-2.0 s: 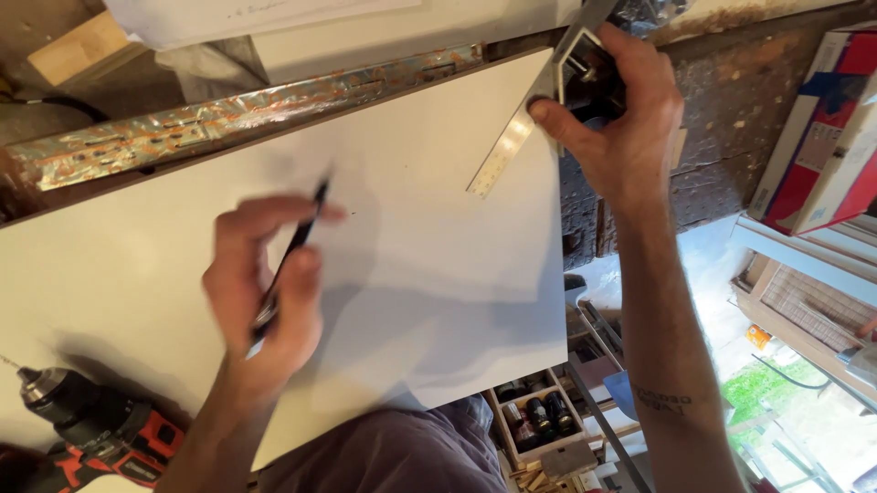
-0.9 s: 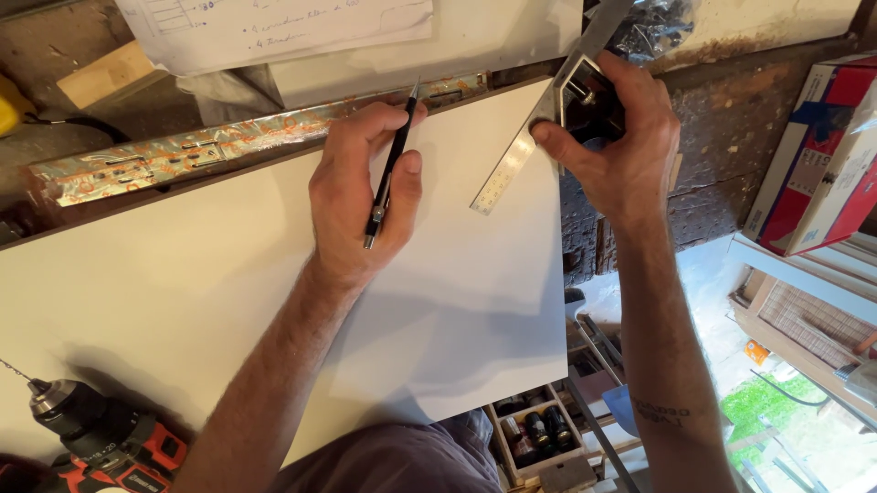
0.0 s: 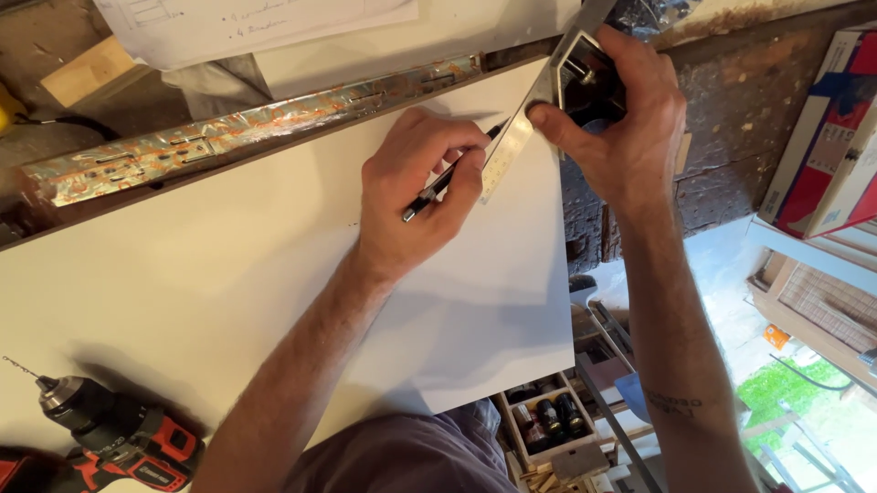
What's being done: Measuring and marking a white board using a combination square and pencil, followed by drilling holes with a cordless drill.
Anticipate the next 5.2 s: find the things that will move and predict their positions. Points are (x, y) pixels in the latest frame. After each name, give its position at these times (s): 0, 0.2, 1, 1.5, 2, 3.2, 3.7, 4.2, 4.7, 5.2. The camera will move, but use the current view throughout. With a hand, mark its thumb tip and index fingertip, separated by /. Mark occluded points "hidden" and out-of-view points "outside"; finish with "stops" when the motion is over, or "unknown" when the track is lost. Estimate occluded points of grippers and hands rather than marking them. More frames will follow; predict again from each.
black mechanical pencil: (451, 174) (456, 170) (463, 167) (465, 168) (463, 162) (493, 134) (493, 139) (481, 152) (476, 163) (455, 154)
left hand: (470, 148)/(484, 158) (480, 145)/(489, 154) (493, 148)/(496, 142) (493, 147)/(496, 146) (489, 145)/(496, 138) (520, 110)/(529, 117) (519, 114)/(528, 121) (492, 128)/(513, 144) (487, 139)/(506, 152) (473, 127)/(495, 131)
right hand: (535, 109)/(592, 27) (535, 108)/(592, 27) (538, 111)/(590, 29) (536, 110)/(589, 33) (535, 110)/(594, 34) (537, 109)/(598, 36) (537, 110)/(598, 37) (540, 109)/(595, 40) (537, 108)/(591, 65) (541, 109)/(597, 77)

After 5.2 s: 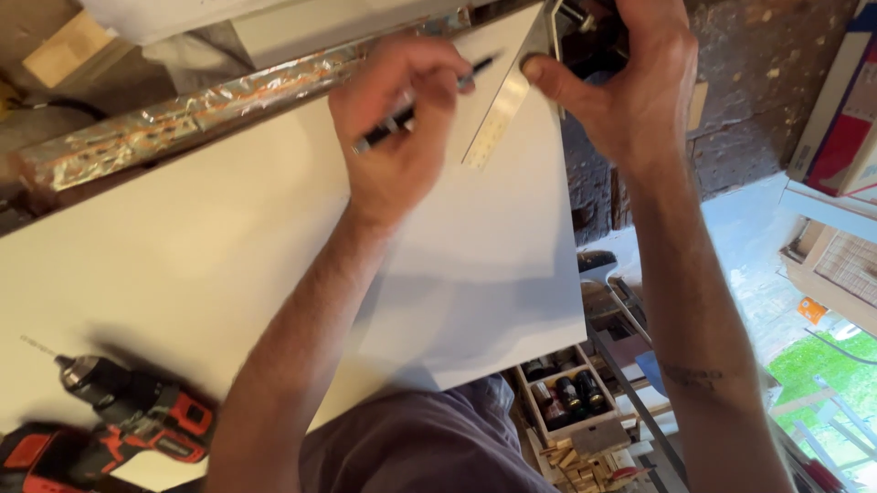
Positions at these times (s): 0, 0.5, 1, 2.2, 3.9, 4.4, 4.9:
black mechanical pencil: (422, 105) outside hidden hidden outside outside outside
combination square: (567, 21) (679, 273) (470, 471) outside outside outside outside
orange and black cordless drill: (153, 425) (153, 425) (156, 424) (252, 423) stops
small square wooden block: (697, 103) (697, 103) (697, 103) hidden hidden (651, 104) (334, 205)
left hand: (439, 73)/(463, 76) outside outside outside outside outside outside
right hand: (524, 57)/(585, 17) (620, 285)/(701, 247) (432, 483)/(484, 446) outside outside (586, 167)/(620, 144) outside

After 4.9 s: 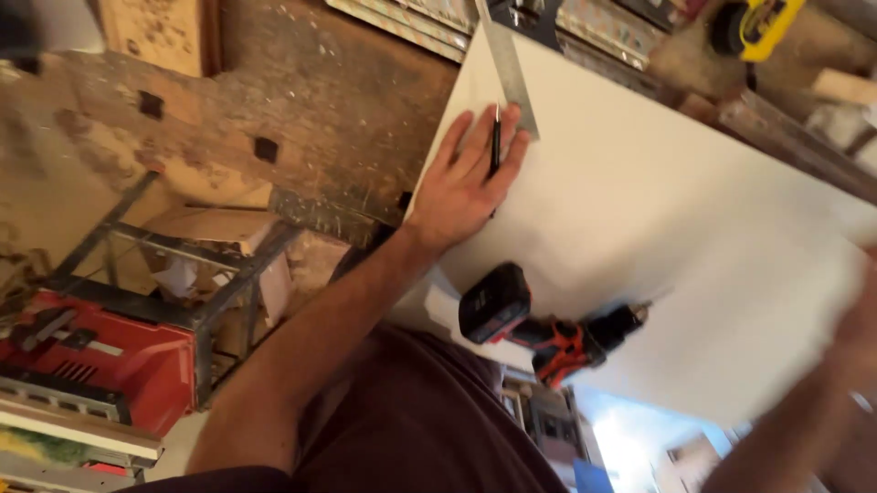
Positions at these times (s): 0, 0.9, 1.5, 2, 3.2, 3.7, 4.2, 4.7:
black mechanical pencil: (495, 153) (473, 153) (469, 153) (424, 57) (422, 48) (420, 47) (388, 27) outside
combination square: (510, 16) outside outside outside outside outside outside outside
small square wooden block: (826, 273) (476, 83) (476, 83) (483, 73) (482, 64) (483, 55) stops
left hand: (515, 154)/(524, 133) (463, 166)/(487, 129) (497, 161)/(509, 128) (492, 67)/(461, 26) (489, 70)/(461, 20) (491, 67)/(455, 16) (447, 40)/outside outside
right hand: (825, 232)/(859, 235) (466, 19)/outside (497, 27)/outside (514, 17)/outside (507, 12)/outside outside (510, 15)/outside (512, 19)/outside

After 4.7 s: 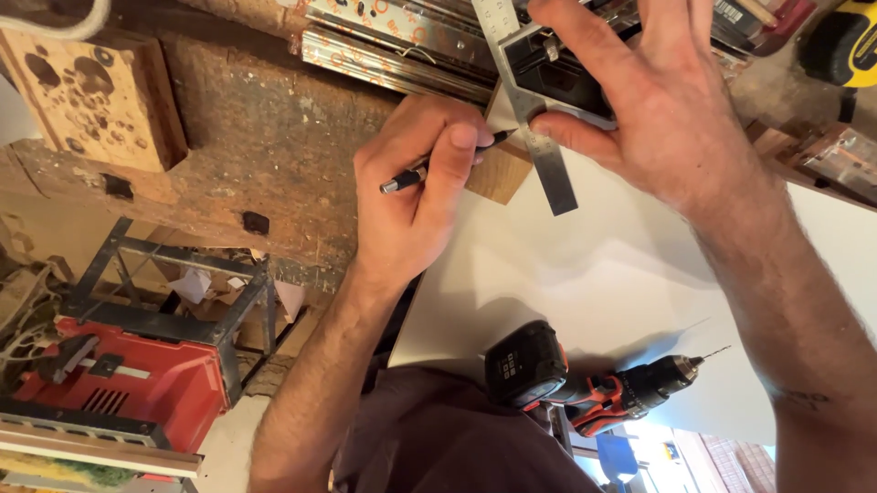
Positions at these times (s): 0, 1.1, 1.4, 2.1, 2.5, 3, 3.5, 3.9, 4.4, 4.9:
black mechanical pencil: (441, 162) (420, 152) (422, 142) (427, 145) (397, 159) (266, 183) (164, 239) (73, 319) (167, 300) (135, 391)
combination square: (532, 63) (528, 65) (527, 64) (526, 66) (527, 82) (577, 273) (293, 214) (366, 203) (399, 61) (354, 54)
small square wooden block: (500, 174) (500, 174) (500, 174) (500, 174) (500, 174) (329, 181) (249, 177) (269, 167) stops
left hand: (465, 126)/(486, 147) (427, 112)/(467, 130) (425, 105)/(464, 119) (433, 114)/(467, 121) (462, 180)/(463, 136) (329, 192)/(306, 205) (214, 249)/(186, 235) (135, 315)/(89, 292) (187, 291)/(141, 282) (158, 392)/(166, 342)
right hand: (533, 118)/(545, 8) (532, 117)/(541, 5) (531, 118)/(543, 3) (531, 119)/(546, 4) (530, 128)/(545, 15) (549, 330)/(635, 180) (329, 196)/(361, 140) (369, 182)/(440, 184) (392, 36)/(473, 61) (379, 7)/(385, 83)

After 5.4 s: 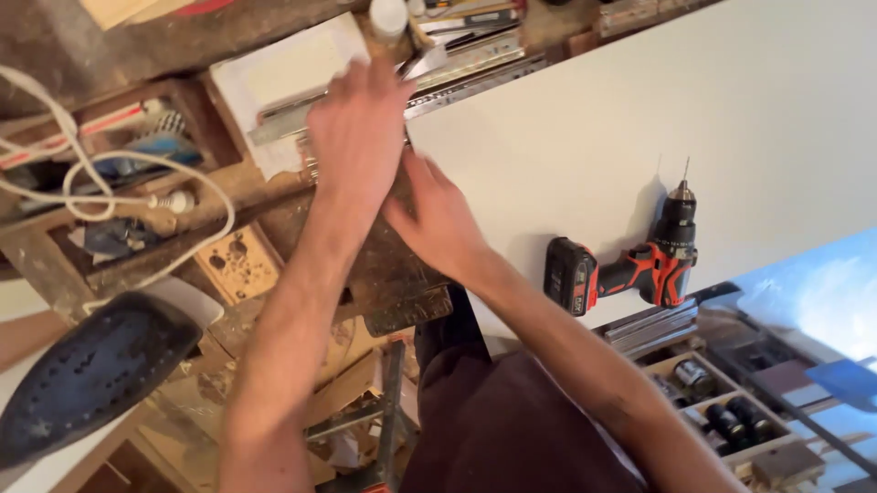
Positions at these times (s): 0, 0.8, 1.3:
orange and black cordless drill: (633, 268) (644, 273) (645, 286)
left hand: (413, 80)/(379, 75) (588, 253)/(598, 231) (642, 286)/(646, 282)
right hand: (392, 203)/(396, 169) (664, 240)/(697, 225) (672, 267)/(692, 257)

